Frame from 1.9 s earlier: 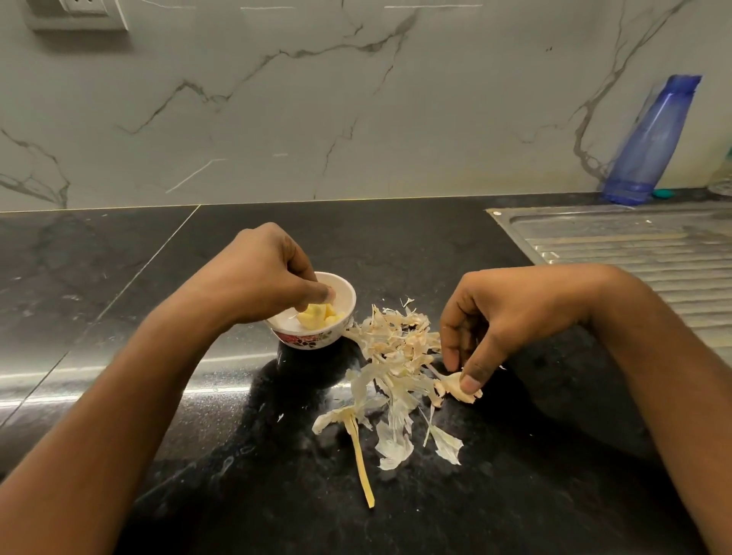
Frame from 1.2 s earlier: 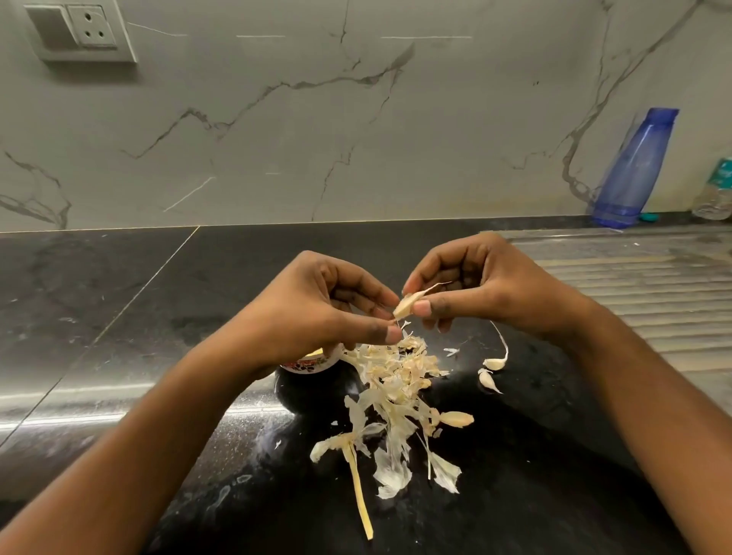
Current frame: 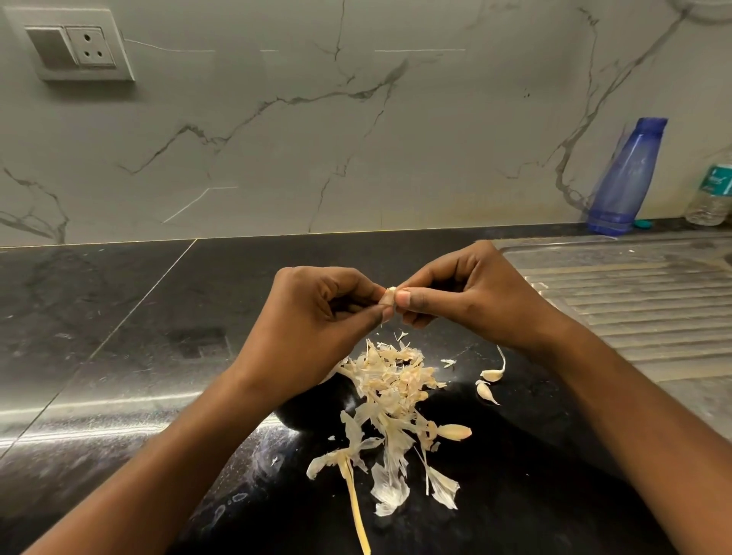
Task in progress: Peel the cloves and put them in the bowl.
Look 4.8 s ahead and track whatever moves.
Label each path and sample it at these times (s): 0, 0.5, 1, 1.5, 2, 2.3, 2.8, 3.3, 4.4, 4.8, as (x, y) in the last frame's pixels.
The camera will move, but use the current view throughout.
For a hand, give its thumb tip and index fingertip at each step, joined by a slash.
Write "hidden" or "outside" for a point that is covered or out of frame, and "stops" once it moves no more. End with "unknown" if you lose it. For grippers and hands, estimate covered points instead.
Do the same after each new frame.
garlic clove: (389, 298) (386, 304) (385, 294) (387, 300) (385, 294) (385, 294) (382, 290) (392, 308) (389, 321) (389, 312)
left hand: (387, 309)/(389, 296) (388, 318)/(388, 304) (380, 307)/(389, 288) (378, 313)/(388, 297) (375, 301)/(386, 283) (387, 317)/(383, 290) (378, 311)/(383, 291) (388, 324)/(391, 310) (387, 333)/(388, 324) (380, 327)/(385, 317)
right hand: (407, 297)/(398, 294) (399, 300)/(392, 300) (404, 296)/(395, 292) (397, 297)/(392, 297) (403, 289)/(399, 291) (403, 291)/(400, 294) (415, 287)/(411, 286) (408, 307)/(403, 301) (402, 316)/(398, 315) (403, 305)/(399, 304)

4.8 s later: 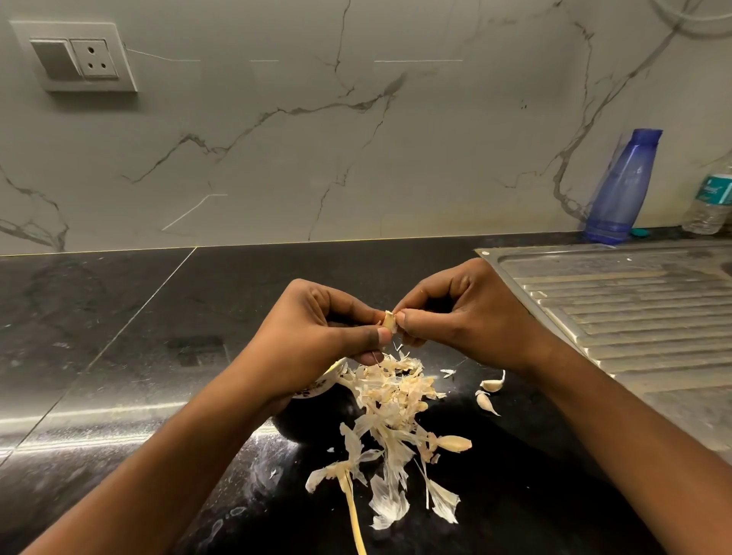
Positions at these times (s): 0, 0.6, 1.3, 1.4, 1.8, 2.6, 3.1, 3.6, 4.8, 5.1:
garlic clove: (389, 323) (383, 297) (386, 300) (386, 300) (387, 306) (392, 293) (387, 289) (387, 290) (387, 297) (382, 298)
left hand: (380, 338)/(385, 327) (374, 315)/(383, 287) (373, 306)/(376, 291) (373, 307)/(374, 291) (373, 309)/(375, 296) (369, 303)/(378, 291) (377, 301)/(381, 279) (376, 299)/(377, 279) (367, 297)/(373, 280) (369, 298)/(376, 277)
right hand: (402, 316)/(399, 314) (413, 303)/(409, 308) (396, 316)/(392, 312) (397, 316)/(392, 311) (403, 312)/(398, 322) (409, 283)/(398, 301) (405, 291)/(394, 298) (410, 294)/(395, 301) (400, 306)/(394, 312) (402, 303)/(397, 305)

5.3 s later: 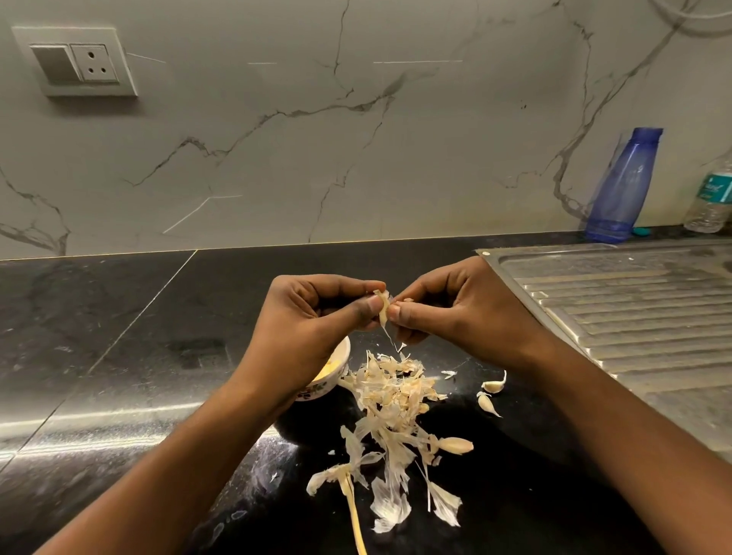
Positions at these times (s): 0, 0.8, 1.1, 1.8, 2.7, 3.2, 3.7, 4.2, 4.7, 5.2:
garlic clove: (383, 307) (384, 307) (381, 297) (388, 293) (387, 288) (391, 297) stops
right hand: (396, 309)/(393, 308) (393, 305)/(390, 310) (398, 299)/(395, 304) (404, 298)/(399, 302) (425, 286)/(428, 295) (407, 310)/(400, 306) (427, 306)/(403, 298) (405, 303)/(399, 301) stops

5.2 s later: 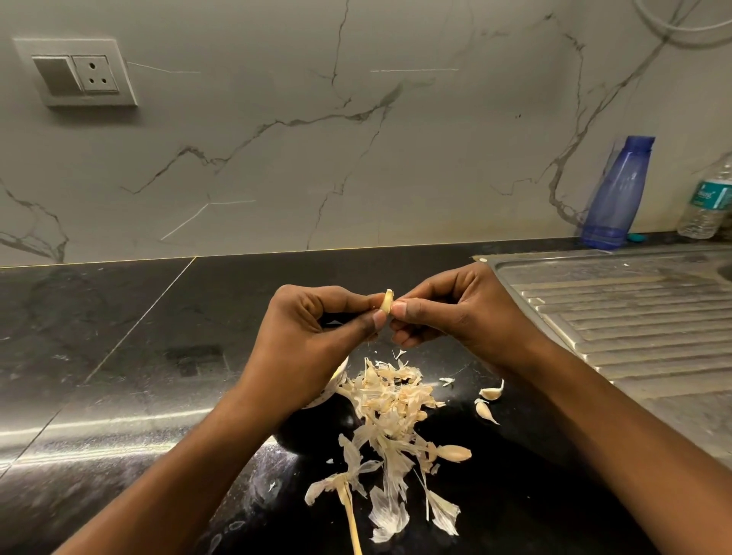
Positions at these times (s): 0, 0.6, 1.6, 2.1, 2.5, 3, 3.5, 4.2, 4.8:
garlic clove: (387, 302) (390, 306) (387, 306) (383, 308) (379, 303) (379, 307) (377, 305) (381, 320) (383, 324)
left hand: (378, 320)/(383, 300) (381, 320)/(386, 302) (372, 309)/(391, 312) (375, 315)/(388, 312) (362, 307)/(377, 285) (362, 309)/(372, 293) (358, 305)/(370, 296) (362, 315)/(376, 298) (373, 330)/(375, 284)
right hand: (403, 310)/(395, 309) (402, 308)/(396, 307) (401, 307)/(395, 307) (405, 312)/(400, 314) (412, 321)/(405, 314) (397, 318)/(395, 313) (394, 307)/(389, 302) (397, 315)/(387, 315) (410, 296)/(405, 300)

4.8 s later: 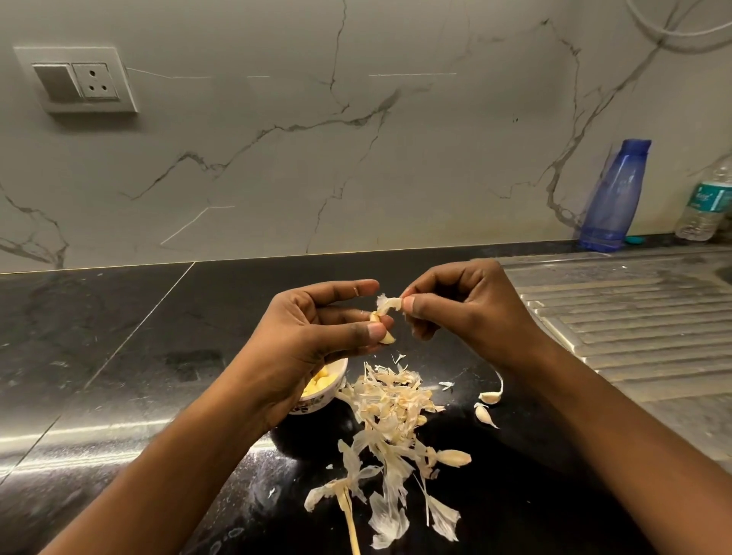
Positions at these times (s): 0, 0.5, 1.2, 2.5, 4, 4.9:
garlic clove: (382, 328) (377, 335) (384, 336) (346, 348) hidden hidden
garlic clove: (453, 458) (453, 458) (453, 458) hidden (444, 464) (410, 360)
left hand: (372, 336)/(374, 289) (370, 342)/(374, 291) (380, 353)/(371, 273) (347, 341)/(351, 309) (400, 371)/(393, 367) (397, 349)/(392, 351)
right hand: (408, 301)/(404, 305) (427, 299)/(427, 305) (403, 333)/(393, 322) (407, 336)/(416, 354) (449, 464)/(449, 444) (417, 365)/(406, 348)

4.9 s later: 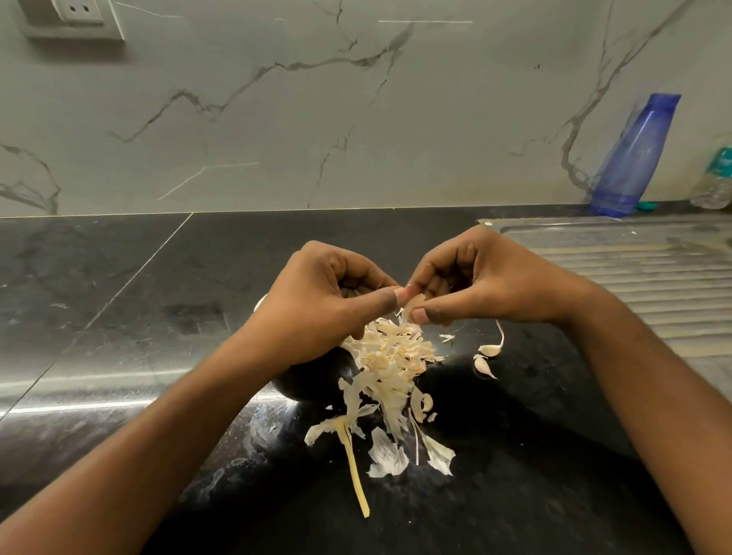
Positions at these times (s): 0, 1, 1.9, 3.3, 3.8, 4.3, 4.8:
garlic clove: (413, 307) (396, 275) (387, 273) (377, 250) (372, 250) (386, 255) (385, 260)
left hand: (400, 296)/(395, 299) (388, 288)/(391, 275) (385, 286)/(381, 273) (367, 263)/(378, 251) (361, 260)/(369, 250) (372, 257)/(383, 251) (372, 259)/(388, 261)
right hand: (420, 313)/(410, 297) (417, 276)/(404, 263) (397, 267)/(393, 269) (405, 248)/(396, 261) (416, 282)/(417, 274) (403, 273)/(397, 271) (402, 275)/(400, 281)

